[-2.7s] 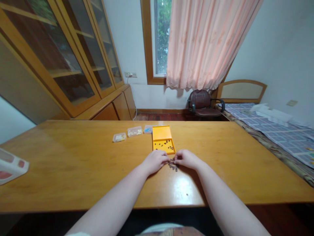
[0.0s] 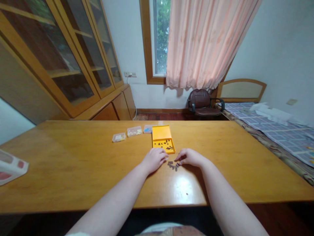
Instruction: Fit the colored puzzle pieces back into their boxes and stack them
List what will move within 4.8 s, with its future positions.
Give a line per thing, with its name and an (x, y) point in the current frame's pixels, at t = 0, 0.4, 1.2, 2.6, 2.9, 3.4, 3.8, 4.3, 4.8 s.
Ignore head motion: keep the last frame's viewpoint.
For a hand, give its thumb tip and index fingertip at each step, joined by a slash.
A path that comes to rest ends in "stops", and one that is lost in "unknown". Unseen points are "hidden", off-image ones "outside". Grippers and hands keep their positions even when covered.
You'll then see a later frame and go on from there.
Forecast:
left hand: (166, 159)/(168, 157) (168, 164)/(167, 163) (161, 152)/(163, 150) (167, 162)/(166, 161) stops
right hand: (179, 165)/(175, 161) (177, 163)/(175, 163) (173, 162)/(172, 162) (171, 161)/(171, 162) stops

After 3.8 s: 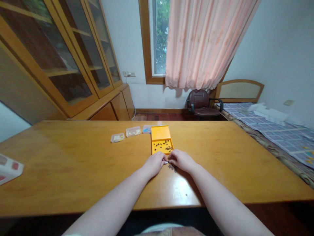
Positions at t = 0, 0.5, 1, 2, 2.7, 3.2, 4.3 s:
left hand: (166, 162)/(166, 162) (166, 162)/(166, 160) (166, 161)/(166, 161) (166, 161)/(164, 160) (164, 161)/(165, 160) (168, 174)/(164, 168) (177, 188)/(179, 168)
right hand: (170, 162)/(170, 161) (170, 161)/(170, 161) (170, 160)/(171, 160) (173, 154)/(174, 155) (173, 155)/(174, 157) (174, 156)/(174, 157) (178, 168)/(178, 162)

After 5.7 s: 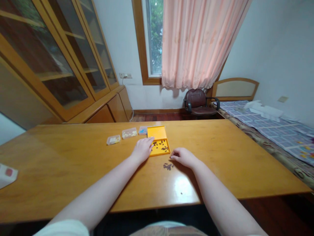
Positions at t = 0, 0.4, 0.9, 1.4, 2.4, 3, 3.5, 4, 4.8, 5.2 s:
pile of brown puzzle pieces: (168, 166) (166, 164) (163, 162) (160, 160) (159, 160) stops
left hand: (152, 146)/(155, 139) (176, 195)/(179, 170) (167, 178)/(169, 161) (156, 161)/(155, 161) (155, 163)/(156, 160) (156, 164)/(156, 163) (156, 163)/(155, 163) (154, 151)/(155, 149) (155, 160)/(154, 162) (154, 154)/(157, 152)
right hand: (171, 158)/(173, 159) (175, 156)/(175, 157) (174, 154)/(175, 156) (166, 159)/(165, 158) (163, 161)/(161, 159) (166, 153)/(164, 152) (161, 165)/(158, 163) (162, 162)/(162, 163) (165, 156)/(164, 157) (162, 161)/(162, 161)

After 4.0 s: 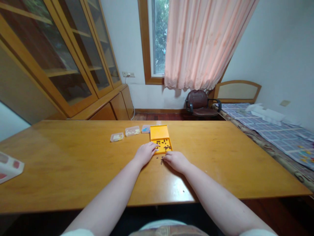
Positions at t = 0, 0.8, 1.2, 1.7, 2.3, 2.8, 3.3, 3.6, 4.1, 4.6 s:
pile of brown puzzle pieces: (161, 159) (162, 160) (162, 160) (162, 160) (161, 161) (161, 162) (162, 162) (161, 162) (161, 145) (161, 145)
left hand: (156, 149)/(158, 148) (157, 157)/(156, 160) (156, 152)/(159, 150) (158, 154)/(159, 154) (161, 160)/(163, 159) (161, 156)/(160, 157) (156, 152)/(158, 151) (159, 159)/(160, 160) (160, 162)/(164, 161) (160, 162)/(161, 163)
right hand: (164, 160)/(164, 161) (167, 155)/(166, 155) (164, 159)/(163, 159) (164, 160)/(162, 159) (168, 151)/(166, 149) (168, 152)/(167, 153) (163, 162)/(162, 162) (163, 161)/(164, 161) (167, 152)/(166, 151) (161, 168)/(163, 164)

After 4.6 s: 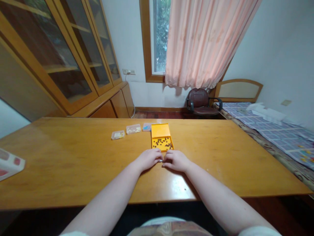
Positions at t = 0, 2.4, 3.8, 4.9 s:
yellow hinged puzzle box: (162, 138) (163, 144) stops
clear box of green pieces: hidden (163, 127) (163, 126) (162, 139)
left hand: (161, 161)/(162, 161) (159, 151)/(148, 133) (158, 149)/(158, 139) (149, 132)/(148, 124)
right hand: (163, 166)/(164, 163) (178, 128)/(170, 133) (163, 131)/(166, 121) (165, 145)/(168, 129)

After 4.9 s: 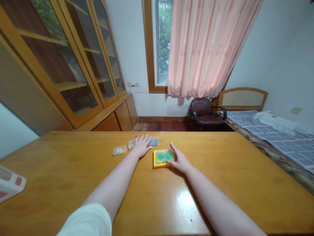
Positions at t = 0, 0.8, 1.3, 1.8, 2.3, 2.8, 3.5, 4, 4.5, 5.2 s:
yellow hinged puzzle box: (163, 160) (163, 160) (163, 160) (163, 160) (163, 160) (163, 160) (163, 160) (163, 160) (165, 163) (203, 152)
clear box of green pieces: (165, 156) (164, 161) (164, 161) (164, 161) (164, 161) (164, 161) (164, 161) (164, 161) (165, 161) (207, 151)
clear box of blue pieces: (153, 142) (165, 153) (165, 156) (165, 156) (165, 156) (165, 156) (165, 156) (165, 156) (167, 158) (210, 149)
clear box of cream pieces: (132, 144) (132, 144) (132, 144) (140, 146) (160, 150) (165, 152) (165, 152) (165, 152) (166, 153) (209, 144)
small clear box of yellow pieces: (120, 150) (120, 150) (120, 150) (120, 150) (120, 150) (120, 150) (139, 145) (164, 146) (166, 147) (209, 141)
left hand: (152, 147)/(151, 138) (162, 159)/(163, 148) (157, 155)/(155, 141) (140, 149)/(140, 142) (158, 155)/(160, 145) (159, 157)/(158, 139) (140, 150)/(140, 141) (167, 153)/(167, 142) (147, 149)/(138, 137) (149, 154)/(142, 146)
right hand: (168, 162)/(171, 145) (168, 163)/(172, 144) (168, 163)/(172, 144) (168, 163)/(172, 144) (168, 163)/(171, 145) (168, 163)/(172, 144) (168, 163)/(171, 144) (168, 164)/(171, 145) (169, 167)/(173, 145) (201, 154)/(223, 150)

